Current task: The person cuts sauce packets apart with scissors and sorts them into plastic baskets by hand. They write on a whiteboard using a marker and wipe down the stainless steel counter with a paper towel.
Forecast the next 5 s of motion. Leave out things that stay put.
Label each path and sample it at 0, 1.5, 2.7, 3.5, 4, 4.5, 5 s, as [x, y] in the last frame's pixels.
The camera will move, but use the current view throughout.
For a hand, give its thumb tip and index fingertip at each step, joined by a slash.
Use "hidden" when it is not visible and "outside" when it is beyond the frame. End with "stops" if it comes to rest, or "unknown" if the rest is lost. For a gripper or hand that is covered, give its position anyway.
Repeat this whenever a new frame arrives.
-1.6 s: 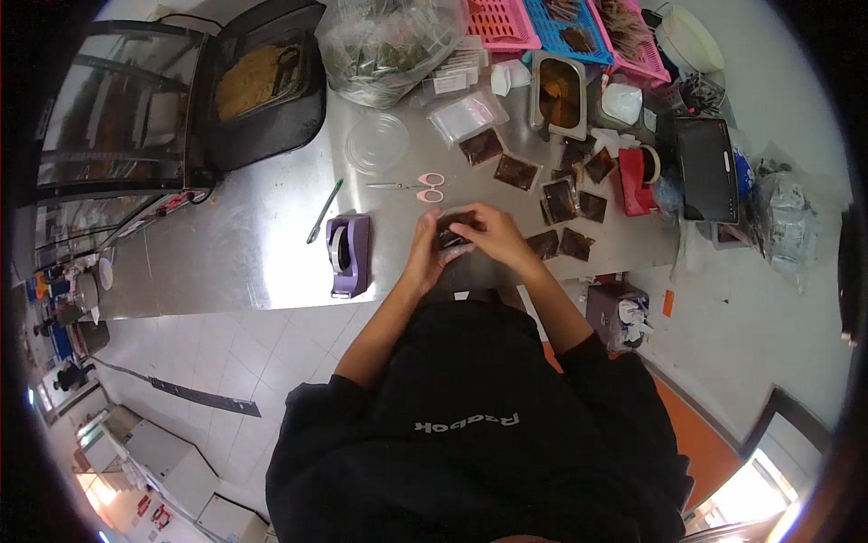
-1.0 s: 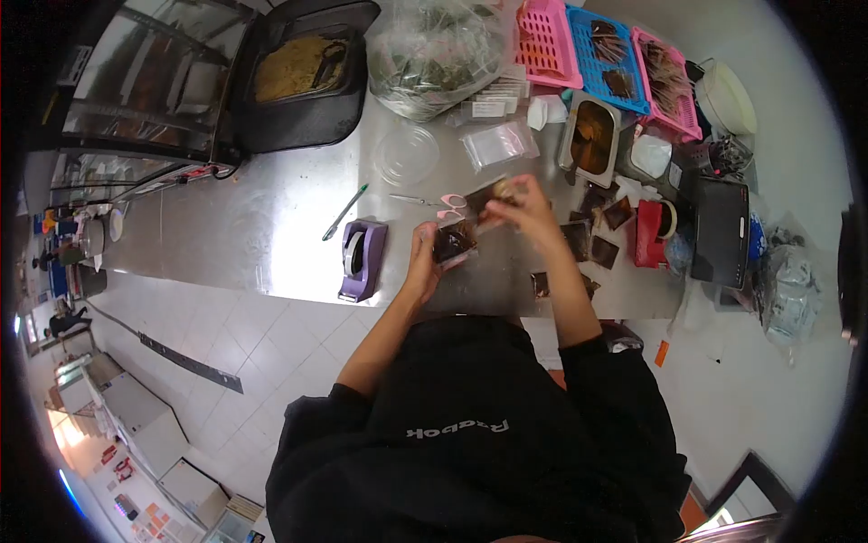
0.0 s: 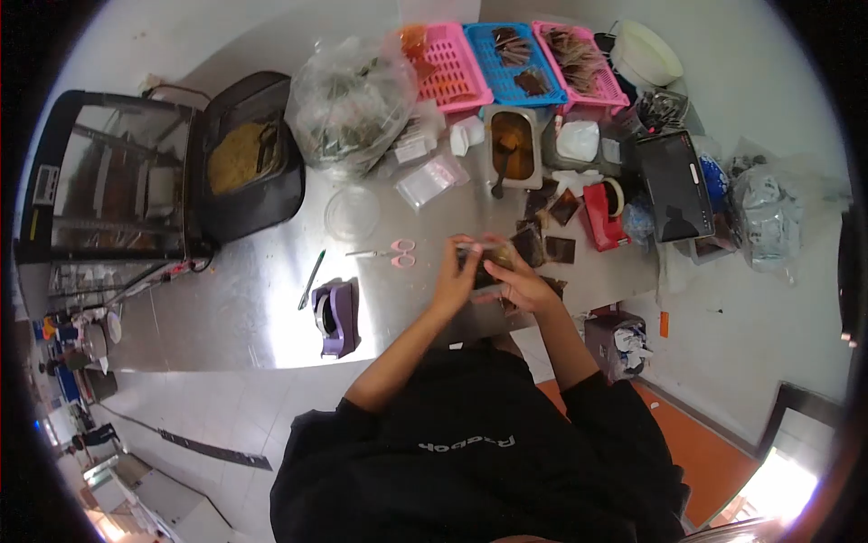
stack of brown sauce packets: [486, 263] [511, 92] stops
stack of brown sauce packets: hidden hidden [535, 243] [541, 241] [523, 245] [522, 266] [515, 267]
left hand: [476, 248]/[466, 240] [692, 285]/[688, 281] [533, 237]/[528, 241] [533, 234]/[529, 231] [515, 242]/[513, 233] [511, 251]/[516, 249] [484, 256]/[509, 251]
right hand: [490, 261]/[486, 242] [523, 63]/[521, 59] [547, 193]/[551, 181] [543, 235]/[540, 234] [543, 197]/[548, 187] [522, 240]/[521, 225] [527, 253]/[527, 245]

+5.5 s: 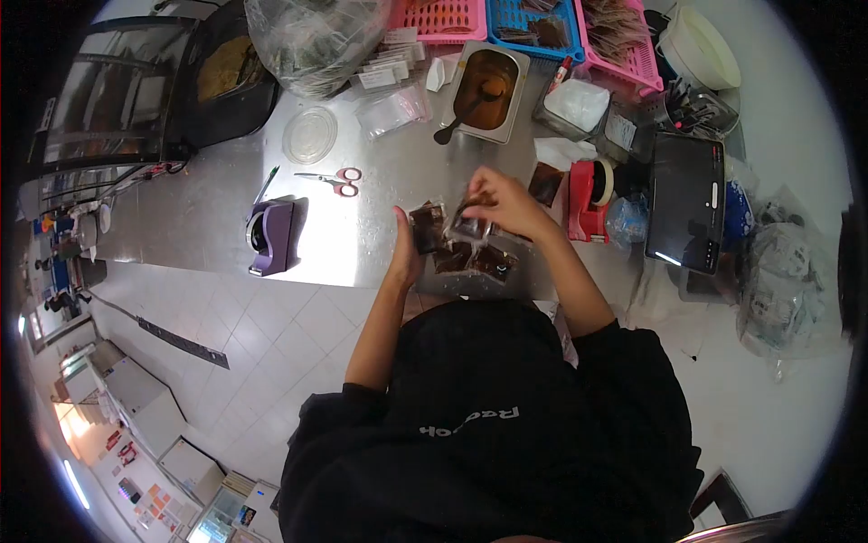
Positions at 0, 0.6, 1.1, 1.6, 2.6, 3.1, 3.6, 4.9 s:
stack of brown sauce packets: [429, 227] [419, 225] [451, 225] [473, 216] [474, 214] [453, 217] [379, 242] [550, 107]
brown sauce packet: [545, 183] [545, 183] [545, 183] [545, 183] [485, 219] hidden hidden hidden
brown sauce packet: [533, 219] [533, 219] [523, 231] [490, 219] hidden hidden hidden hidden
left hand: [395, 208]/[436, 205] [413, 209]/[423, 209] [436, 205]/[459, 206] [459, 201]/[482, 201] [437, 201]/[473, 198] [446, 206]/[470, 205] [359, 236]/[374, 225] [553, 105]/[541, 96]
right hand: [466, 212]/[475, 196] [471, 213]/[485, 200] [532, 227]/[534, 213] [498, 208]/[508, 207] [479, 222]/[493, 203] [465, 225]/[467, 200] [482, 272]/[488, 250] [553, 114]/[545, 84]

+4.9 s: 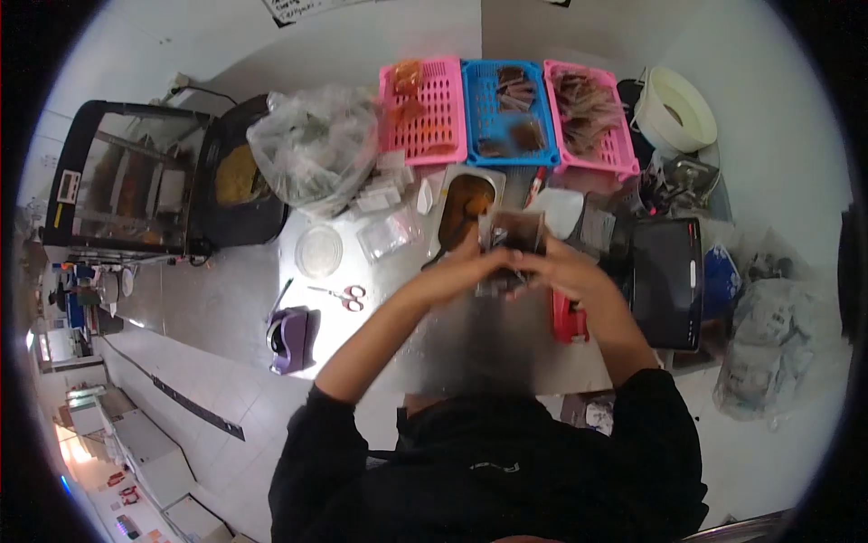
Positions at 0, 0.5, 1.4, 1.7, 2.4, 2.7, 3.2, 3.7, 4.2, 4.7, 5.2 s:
stack of brown sauce packets: [511, 247] [498, 112] [492, 125] [492, 125] hidden hidden hidden hidden hidden hidden hidden
white paper towel: [542, 261] [542, 261] [542, 261] [544, 258] [372, 304] [443, 357] [451, 323] [447, 365] [364, 302] [319, 351] [331, 382]
pink-handled scissors: [340, 295] [340, 295] [340, 295] [340, 295] [340, 295] [338, 294] [337, 253] stops
purple tape dispenser: [289, 338] [289, 338] [289, 338] [289, 338] [289, 338] [289, 338] [289, 338] [289, 338] [289, 338] [289, 338] [308, 307]
left hand: [510, 251]/[506, 232] [491, 123]/[496, 92] [495, 83]/[484, 80] [413, 133]/[412, 119] [323, 377]/[320, 366] [341, 330]/[334, 310] [334, 378]/[329, 362] [325, 412]/[323, 401] [315, 436]/[310, 426] [293, 388]/[280, 377] [303, 347]/[292, 335]
right hand: [510, 260]/[510, 220] [498, 131]/[499, 85] [545, 190]/[543, 190] [505, 276]/[534, 254] [356, 342]/[359, 316] [425, 389]/[428, 367] [415, 346]/[437, 328] [426, 401]/[439, 381] [347, 336]/[355, 316] [324, 385]/[319, 369] [328, 404]/[325, 389]

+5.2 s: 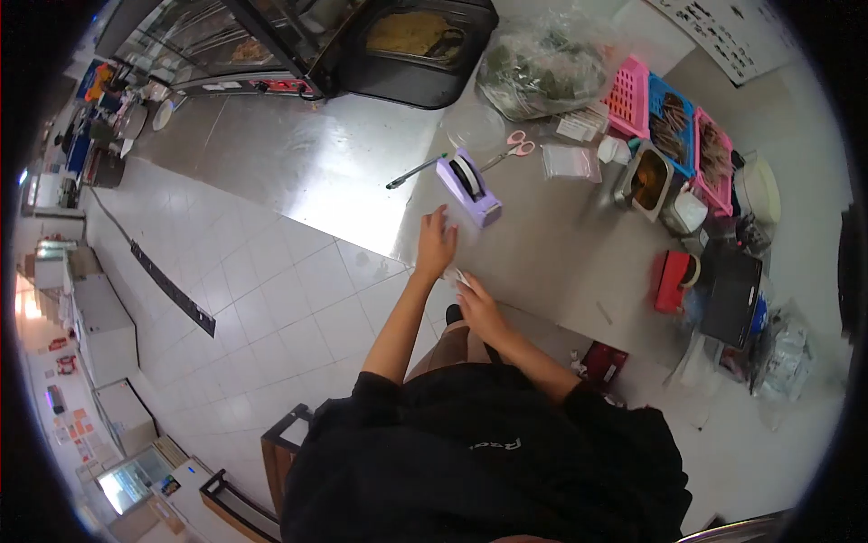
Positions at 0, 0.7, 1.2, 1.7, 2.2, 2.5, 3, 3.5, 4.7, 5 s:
white paper towel: [461, 278] [414, 156] [395, 109] [363, 149] [374, 153] [310, 110] [395, 124] [463, 219] [460, 246] [397, 194]
purple tape dispenser: [468, 187] [466, 169] stops
green pen: [415, 171] [415, 171] [372, 178] [236, 240] [234, 239] [237, 291] [239, 278] [360, 167] [403, 138] [403, 138]
left hand: [453, 226]/[443, 208] [376, 190]/[375, 181] [352, 194]/[351, 183] [234, 240]/[230, 240] [231, 240]/[228, 239] [232, 291]/[231, 292] [234, 278]/[233, 279] [354, 173]/[348, 164] [454, 203]/[408, 178] [356, 263]/[331, 261]
right hand: [456, 301]/[458, 282] [399, 176]/[424, 158] [390, 128]/[401, 110] [382, 173]/[374, 150] [384, 182]/[381, 157] [319, 130]/[315, 115] [403, 144]/[403, 124] [468, 235]/[468, 218] [466, 278]/[458, 253] [396, 229]/[396, 202]

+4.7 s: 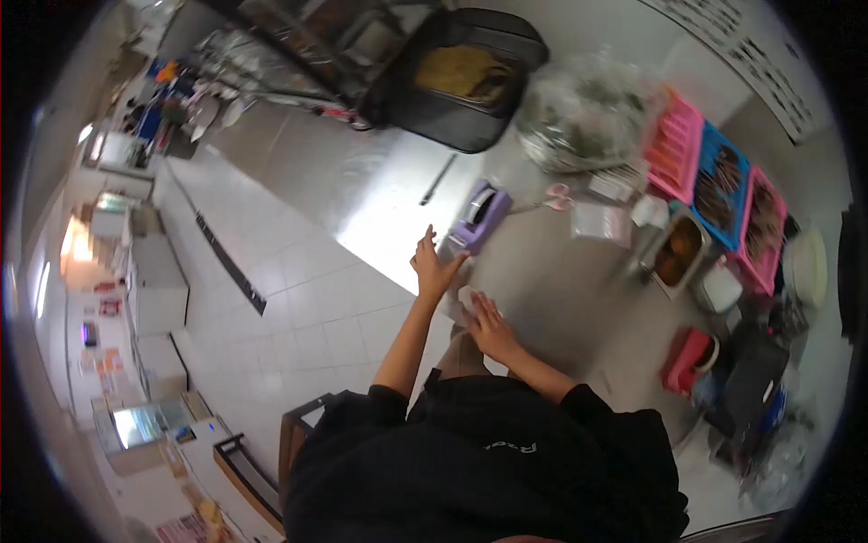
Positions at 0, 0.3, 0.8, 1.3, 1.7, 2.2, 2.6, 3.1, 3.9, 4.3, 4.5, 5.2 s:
white paper towel: [468, 297] [422, 239] [448, 289] hidden hidden hidden hidden hidden hidden hidden hidden hidden
cream whiteboard marker: hidden hidden hidden hidden hidden hidden [814, 310] [746, 306] [803, 311] [771, 283] [770, 259] [792, 246]
black marker cap: hidden hidden hidden hidden hidden hidden hidden [712, 306] [711, 285] [714, 111] [674, 66] hidden
whiteboard with handwriting: [746, 57] [746, 57] [746, 57] [746, 57] [746, 57] [746, 57] [746, 57] [746, 57] [746, 57] [746, 57] [746, 57] outside
left hand: [469, 256]/[430, 226] [376, 295]/[355, 289] [447, 297]/[438, 272] [540, 250]/[540, 220] [600, 243]/[599, 217] [657, 229]/[660, 214] [749, 309]/[766, 260] [720, 310]/[718, 305] [710, 310]/[708, 295] [718, 99]/[715, 116] [675, 42]/[680, 55] [690, 16]/[676, 38]
right hand: [472, 326]/[466, 303] [418, 269]/[420, 245] [451, 287]/[448, 283] [636, 343]/[624, 342] [802, 343]/[806, 337] [790, 315]/[793, 314] [814, 307]/[816, 302] [771, 302]/[763, 309] [809, 306]/[794, 313] [781, 293]/[761, 265] [770, 259]/[768, 247] [802, 268]/[793, 228]

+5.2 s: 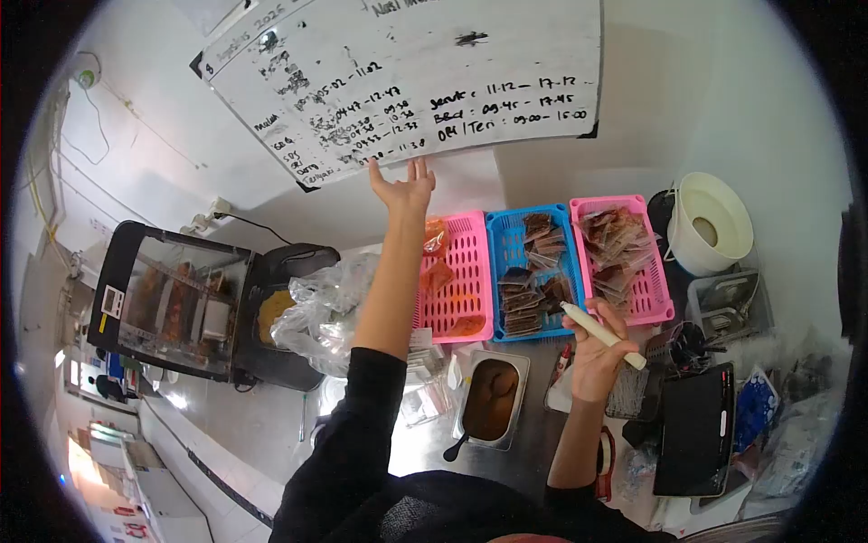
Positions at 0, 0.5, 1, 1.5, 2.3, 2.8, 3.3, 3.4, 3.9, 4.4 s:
cream whiteboard marker: [602, 335] [609, 285] [545, 181] [528, 183] [538, 182] [564, 184] [557, 173] [563, 178] [562, 166] [584, 173]
whiteboard with handwriting: [407, 75] [416, 128] [412, 140] [410, 145] stops
left hand: [367, 161]/[395, 178] [481, 230]/[478, 206] [474, 248]/[480, 235] [480, 252]/[479, 227] [477, 253]/[473, 230] [474, 252]/[470, 232] [474, 254]/[469, 236] [474, 254]/[470, 237] stops
right hand: [636, 346]/[596, 306] [576, 272]/[593, 249] [510, 156]/[518, 142] [491, 156]/[497, 143] [508, 152]/[515, 142] [542, 150]/[553, 143] [530, 150]/[538, 138] [532, 154]/[540, 140] [535, 144]/[546, 135] [559, 144]/[572, 134]

